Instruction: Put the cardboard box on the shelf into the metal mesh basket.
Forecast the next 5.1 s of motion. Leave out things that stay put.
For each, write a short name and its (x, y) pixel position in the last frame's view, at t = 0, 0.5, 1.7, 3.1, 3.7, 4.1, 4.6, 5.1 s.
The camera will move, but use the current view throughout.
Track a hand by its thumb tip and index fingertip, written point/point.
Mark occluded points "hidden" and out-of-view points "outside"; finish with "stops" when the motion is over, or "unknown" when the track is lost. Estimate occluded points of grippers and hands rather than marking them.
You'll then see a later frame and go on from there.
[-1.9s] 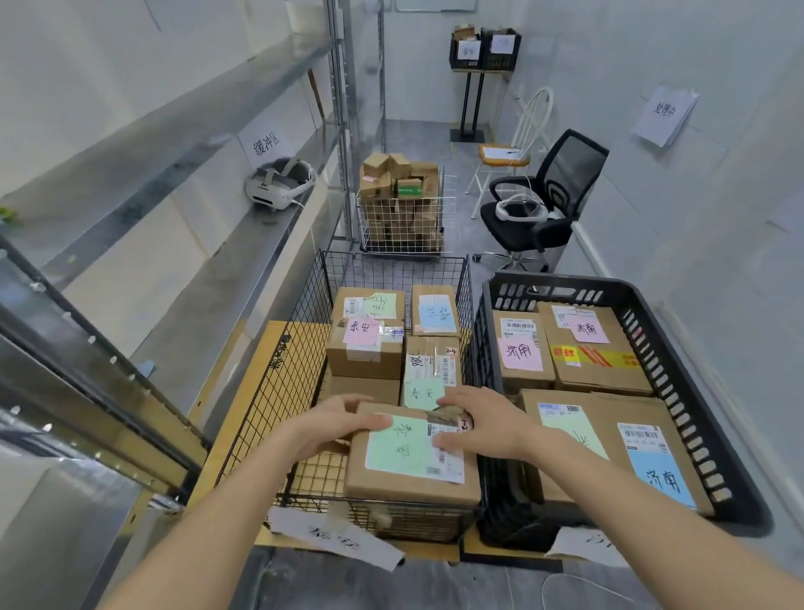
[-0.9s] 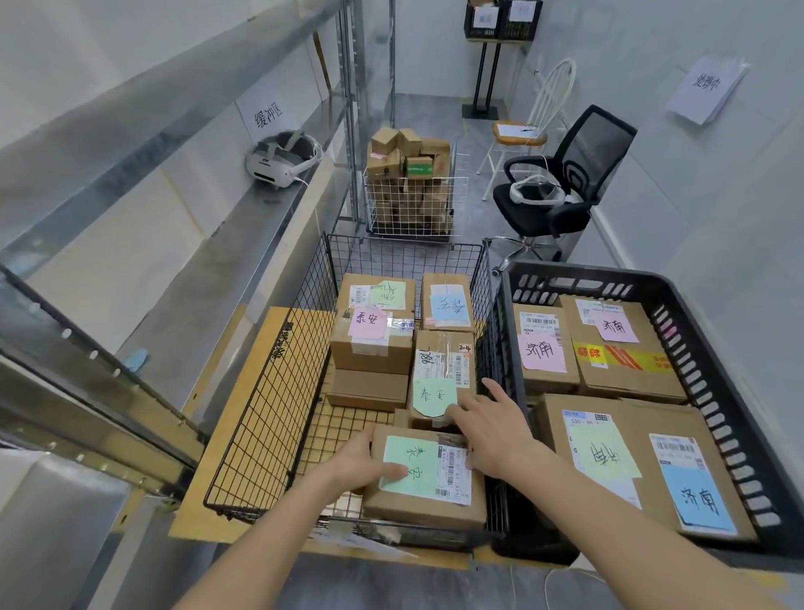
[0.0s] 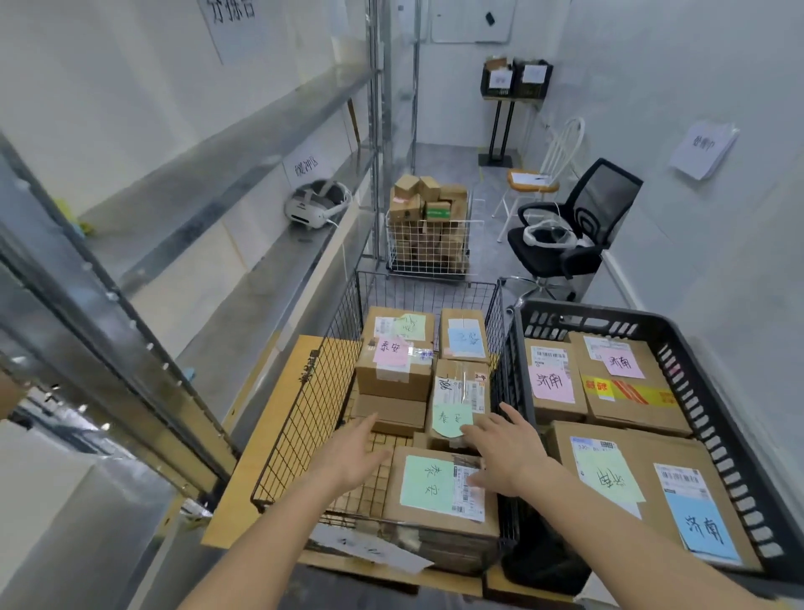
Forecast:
left hand: (394, 444)/(375, 405) (257, 401)/(212, 332) unknown
right hand: (463, 471)/(459, 422) (374, 418)/(373, 342) unknown

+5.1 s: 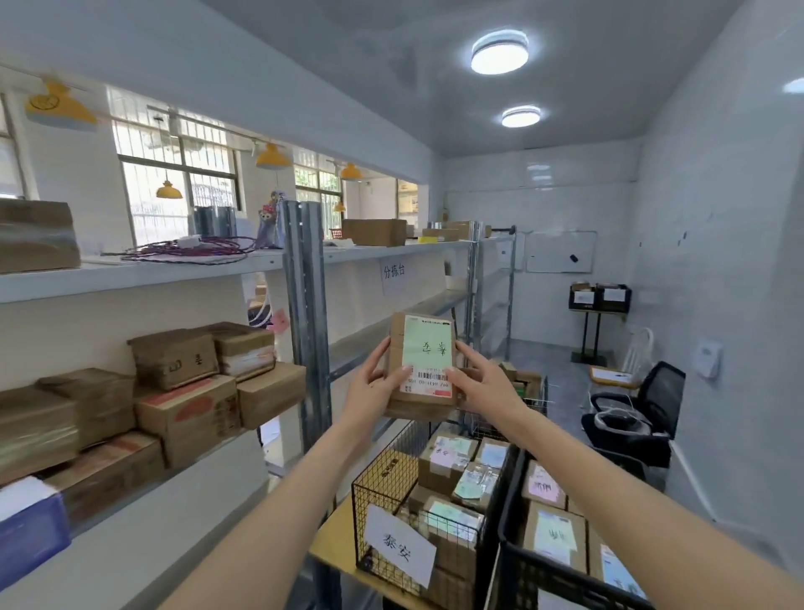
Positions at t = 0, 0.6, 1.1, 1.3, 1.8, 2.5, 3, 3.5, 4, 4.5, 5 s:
wide cardboard box with green note: (450, 522) (450, 522) (450, 522) (450, 522) (450, 522) (450, 522) (450, 522) (452, 529) (450, 527) (439, 510) (421, 461)
small cardboard box with green note and red-edged label: (422, 365) (462, 386) (469, 422) (484, 433) (496, 440) stops
left hand: (410, 370)/(389, 339) (452, 380)/(441, 365) (459, 411)/(454, 403) (474, 421)/(469, 414) (488, 430)/(483, 425) (469, 423)/(464, 420) (440, 464)/(432, 463) (436, 507)/(429, 498) (434, 510)/(433, 496) (426, 493)/(422, 482) (409, 445)/(401, 445)
right hand: (448, 373)/(455, 341) (478, 384)/(486, 366) (491, 426)/(500, 416) (498, 433)/(508, 422) (502, 437)/(509, 426) (493, 431)/(499, 422) (460, 463)/(469, 451) (455, 485)/(466, 476) (454, 483)/(464, 474) (453, 480)/(463, 472) (434, 450)/(454, 439)

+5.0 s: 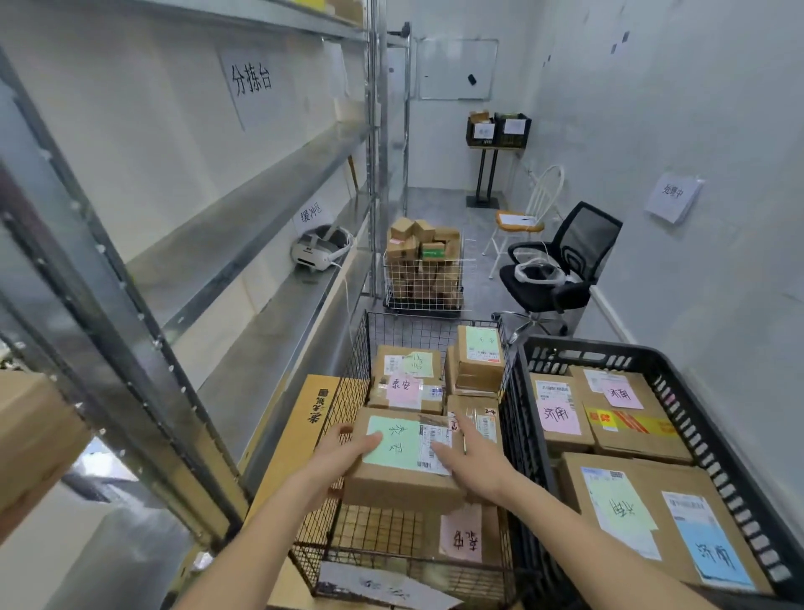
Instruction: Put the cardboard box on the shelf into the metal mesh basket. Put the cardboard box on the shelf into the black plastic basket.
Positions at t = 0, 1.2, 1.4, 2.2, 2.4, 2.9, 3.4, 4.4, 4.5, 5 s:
wide cardboard box with green note: (406, 455) (409, 350) (408, 348) (411, 346) stops
left hand: (380, 438)/(357, 427) (396, 347)/(379, 326) (394, 347)/(378, 325) (394, 345)/(385, 323) (388, 333)/(373, 311) (274, 316)/(247, 287) unknown
right hand: (433, 442)/(455, 402) (429, 352)/(428, 334) (428, 350)/(427, 331) (429, 350)/(428, 329) (420, 340)/(418, 317) (306, 304)/(302, 279) unknown

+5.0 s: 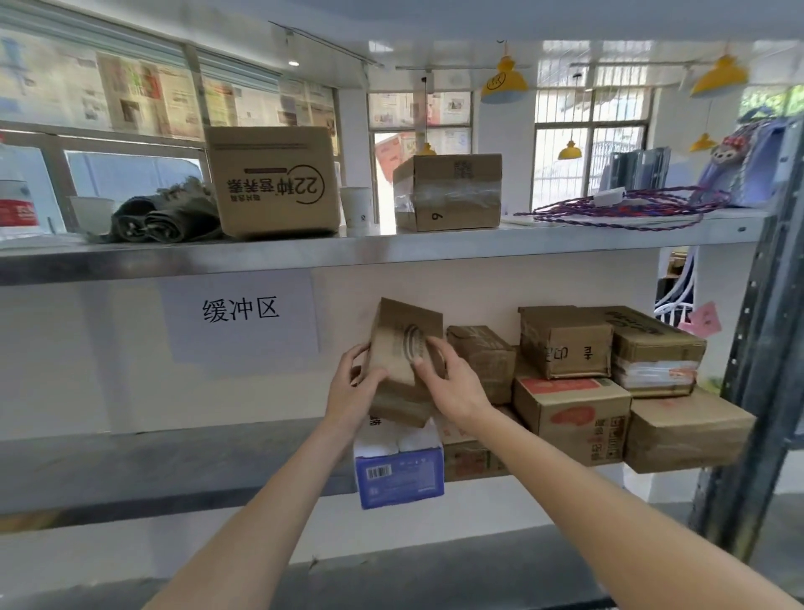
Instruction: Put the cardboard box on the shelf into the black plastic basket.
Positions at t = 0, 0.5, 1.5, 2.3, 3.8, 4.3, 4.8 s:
cardboard box with round logo and green Jinan note: (404, 361) (343, 402) (583, 416) outside hidden hidden hidden
left hand: (386, 368)/(373, 345) (307, 422)/(323, 415) (534, 420)/(517, 373) outside unknown
right hand: (417, 357)/(427, 335) (376, 411)/(382, 368) (634, 431)/(651, 405) unknown

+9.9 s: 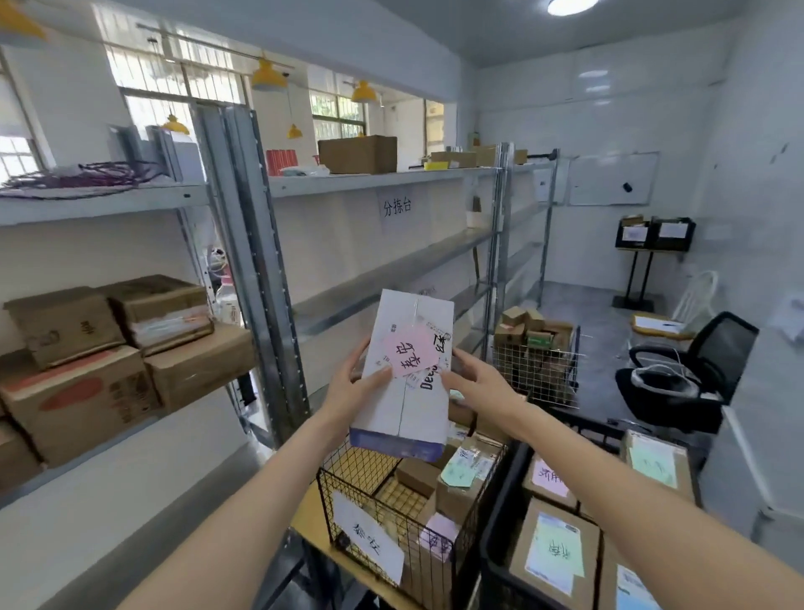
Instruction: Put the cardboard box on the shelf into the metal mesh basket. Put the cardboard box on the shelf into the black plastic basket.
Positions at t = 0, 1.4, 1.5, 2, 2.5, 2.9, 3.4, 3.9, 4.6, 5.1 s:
white and purple Deeyeo box: (406, 374) (385, 488) (385, 489) (384, 497) (384, 499) (386, 486) (386, 486) hidden hidden hidden
left hand: (394, 371)/(373, 341) (377, 487)/(383, 467) (376, 489)/(384, 468) (368, 520)/(385, 471) (368, 521)/(388, 469) (382, 468)/(390, 435) (321, 381)/(308, 353) outside outside outside
right hand: (439, 373)/(441, 347) (406, 487)/(417, 464) (406, 490)/(416, 464) (408, 502)/(415, 465) (407, 504)/(414, 464) (408, 459)/(417, 435) (349, 390)/(350, 360) (58, 428)/(62, 371) outside outside

